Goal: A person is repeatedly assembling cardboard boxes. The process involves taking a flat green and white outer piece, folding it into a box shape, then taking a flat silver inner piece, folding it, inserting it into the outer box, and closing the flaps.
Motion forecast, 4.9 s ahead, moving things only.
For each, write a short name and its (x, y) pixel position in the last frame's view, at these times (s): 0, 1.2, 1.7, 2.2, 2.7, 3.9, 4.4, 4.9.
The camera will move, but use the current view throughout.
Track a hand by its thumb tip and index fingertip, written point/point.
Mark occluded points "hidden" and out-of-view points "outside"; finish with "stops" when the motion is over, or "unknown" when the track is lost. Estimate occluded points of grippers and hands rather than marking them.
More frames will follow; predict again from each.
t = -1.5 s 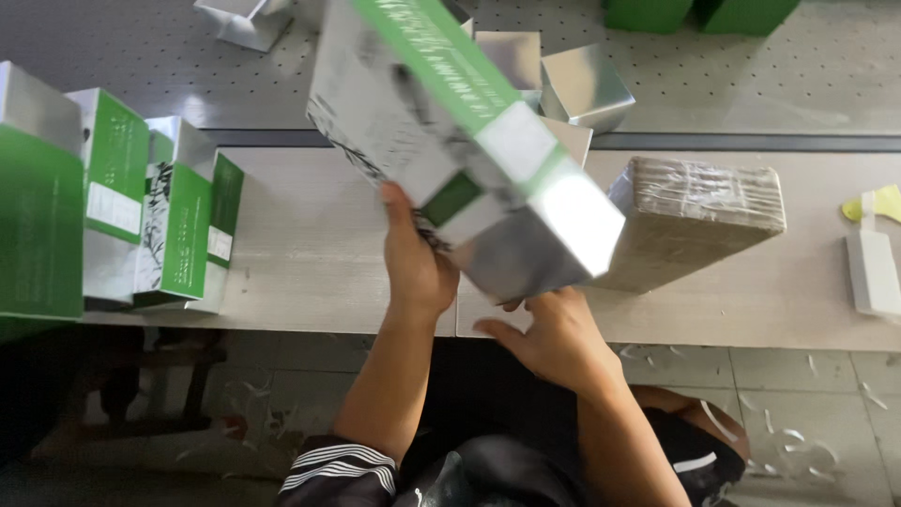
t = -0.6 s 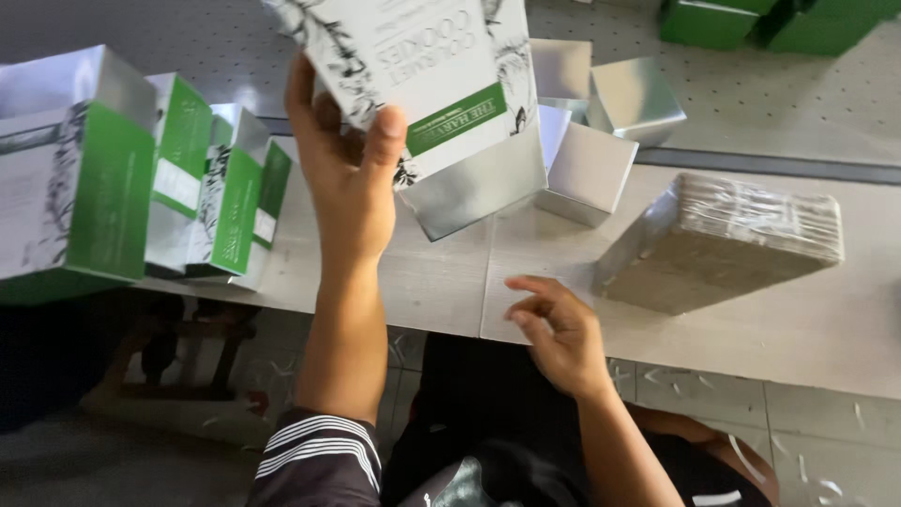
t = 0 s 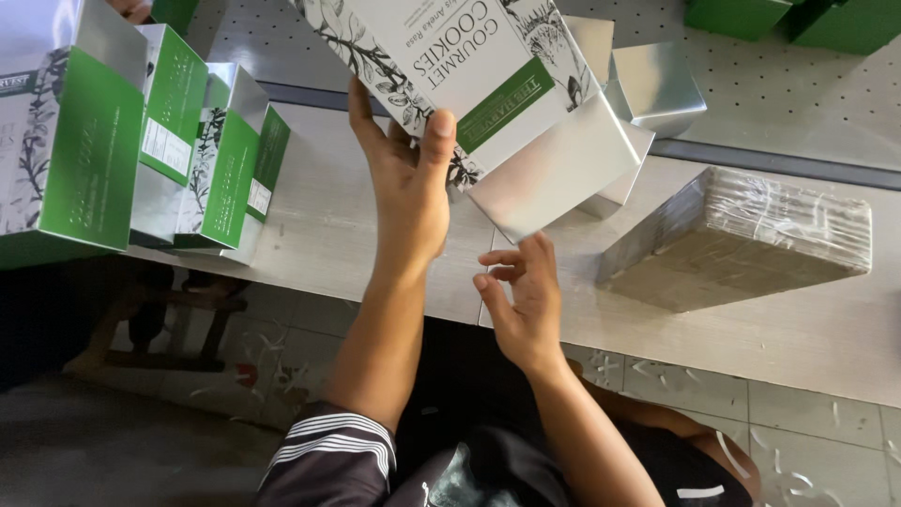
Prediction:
green and white cookie box with silver insert: (472, 87) (461, 285) outside (100, 107) hidden hidden hidden hidden
tape-wrapped brown block: (739, 242) (739, 242) (739, 242) (739, 242) (718, 243) hidden hidden (701, 226)
stack of green and white box sleeves: (735, 17) (735, 17) (735, 17) (735, 17) (735, 17) outside outside outside
left hand: (441, 126)/(362, 83) (395, 435)/(332, 279) outside (189, 280)/(105, 326) (654, 315)/(628, 222) unknown
right hand: (485, 279)/(504, 271) (589, 291)/(581, 290) (542, 323)/(548, 302) (715, 322)/(799, 304) (669, 305)/(690, 285) outside outside (710, 55)/(835, 46)

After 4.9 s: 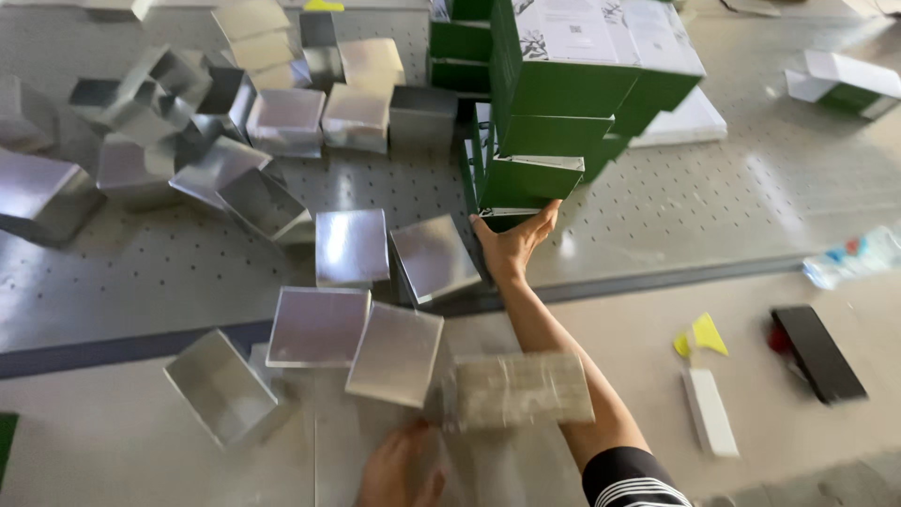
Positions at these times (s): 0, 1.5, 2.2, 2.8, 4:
tape-wrapped brown block: (515, 393) (542, 449) stops
stack of green and white box sleeves: (552, 110) outside outside outside outside
left hand: (441, 478)/(431, 431) outside/(574, 463) outside outside/(612, 476) outside/(594, 456)
right hand: (478, 226)/(562, 209) outside/(720, 487) (705, 471)/(702, 478) outside outside/(692, 478)

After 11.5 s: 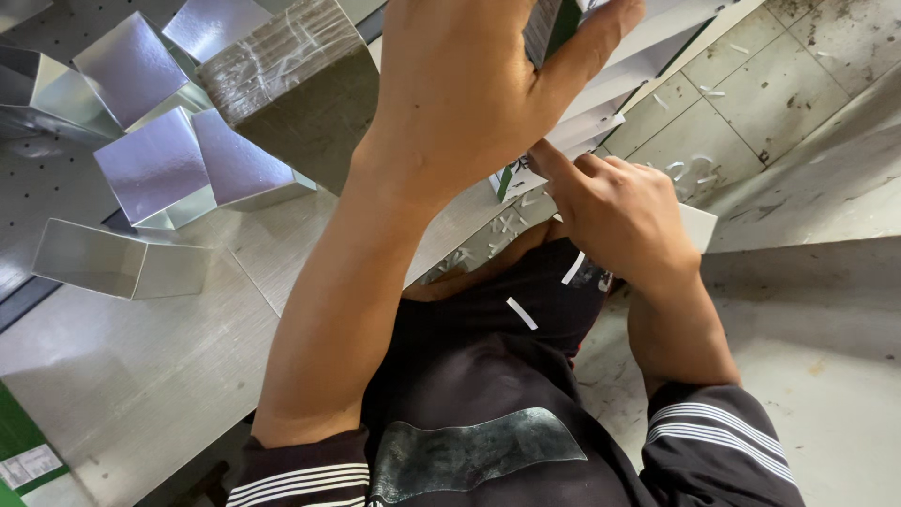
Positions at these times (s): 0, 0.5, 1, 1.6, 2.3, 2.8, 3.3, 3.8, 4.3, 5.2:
stack of green and white box sleeves: hidden hidden hidden (637, 53) (634, 27) outside outside outside (610, 44) (678, 26)
flat white-handled tool: (690, 225) (701, 223) (690, 225) (670, 183) (800, 112) (714, 153) (721, 155) (722, 155) (654, 241) (702, 111)
right hand: (562, 196)/(536, 155) (566, 196)/(541, 157) (571, 183)/(546, 138) (596, 178)/(584, 102) (768, 137)/(832, 56) (626, 141)/(625, 43) (631, 148)/(620, 53) (630, 127)/(616, 67) (679, 194)/(747, 188) unknown

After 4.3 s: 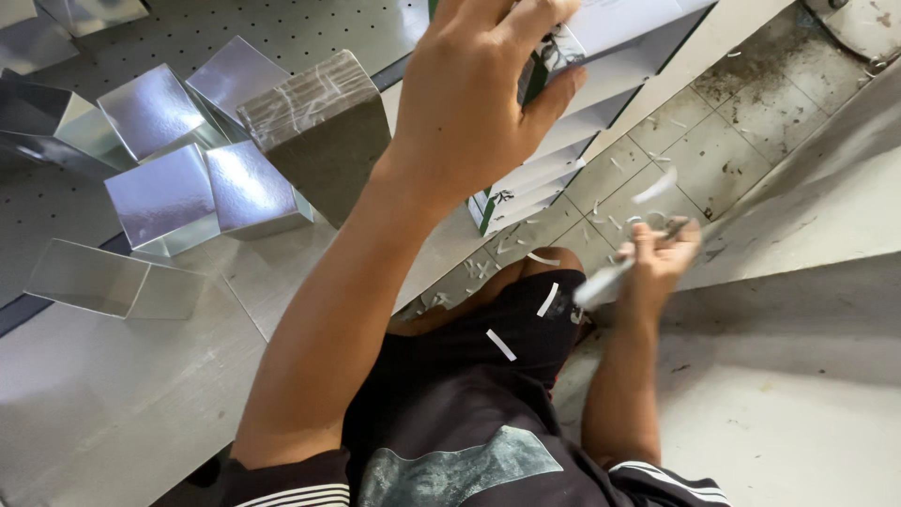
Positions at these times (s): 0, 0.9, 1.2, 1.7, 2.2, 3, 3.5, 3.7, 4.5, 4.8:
stack of green and white box sleeves: (577, 96) (625, 93) (541, 105) (566, 85) (590, 122) (582, 132) (582, 127) stops
flat white-handled tool: (619, 270) (648, 153) (666, 77) (663, 149) (646, 185) (560, 267) (559, 265) (590, 236) (578, 254) (577, 256)
left hand: (580, 76)/(567, 20) (525, 197)/(497, 157) (532, 219)/(530, 229) (514, 247)/(512, 259) (593, 74)/(582, 46) (593, 80)/(560, 68) (598, 80)/(582, 58) (601, 79)/(591, 46) (606, 80)/(603, 39) (605, 79)/(603, 40)

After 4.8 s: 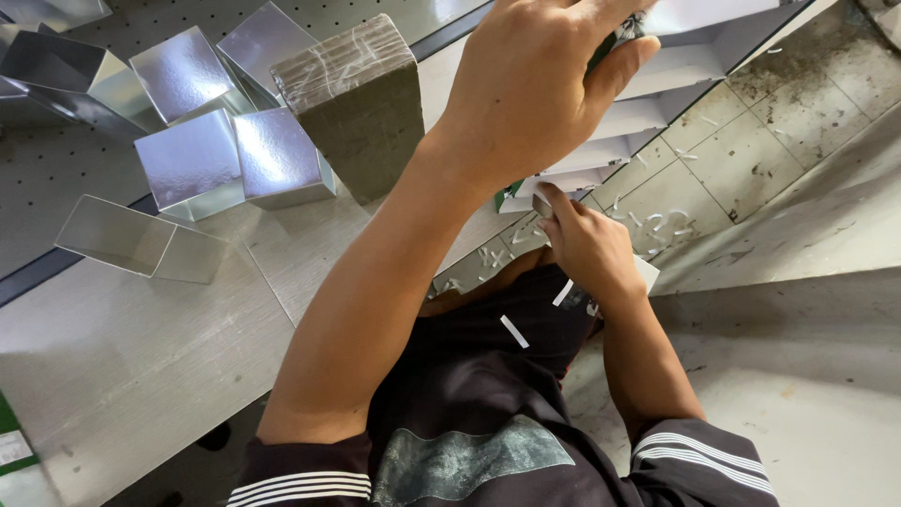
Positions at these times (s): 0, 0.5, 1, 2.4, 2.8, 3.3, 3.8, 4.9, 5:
stack of green and white box sleeves: (619, 96) (619, 92) (620, 89) (652, 48) (630, 48) (637, 43) (643, 42) (621, 39) (620, 38)
flat white-handled tool: (597, 244) (586, 244) (584, 241) (627, 222) (648, 230) (646, 210) (647, 203) (664, 139) (660, 138)
left hand: (650, 49)/(651, 7) (647, 50)/(651, 1) (646, 48)/outside (651, 50)/outside (646, 55)/outside (648, 55)/outside (648, 53)/outside (642, 54)/outside (642, 55)/outside
right hand: (547, 233)/(545, 195) (561, 228)/(546, 195) (545, 232)/(542, 193) (564, 205)/(562, 169) (623, 236)/(653, 176) (583, 195)/(601, 145) (591, 181)/(592, 143) (639, 159)/(655, 92) (635, 160)/(652, 96)

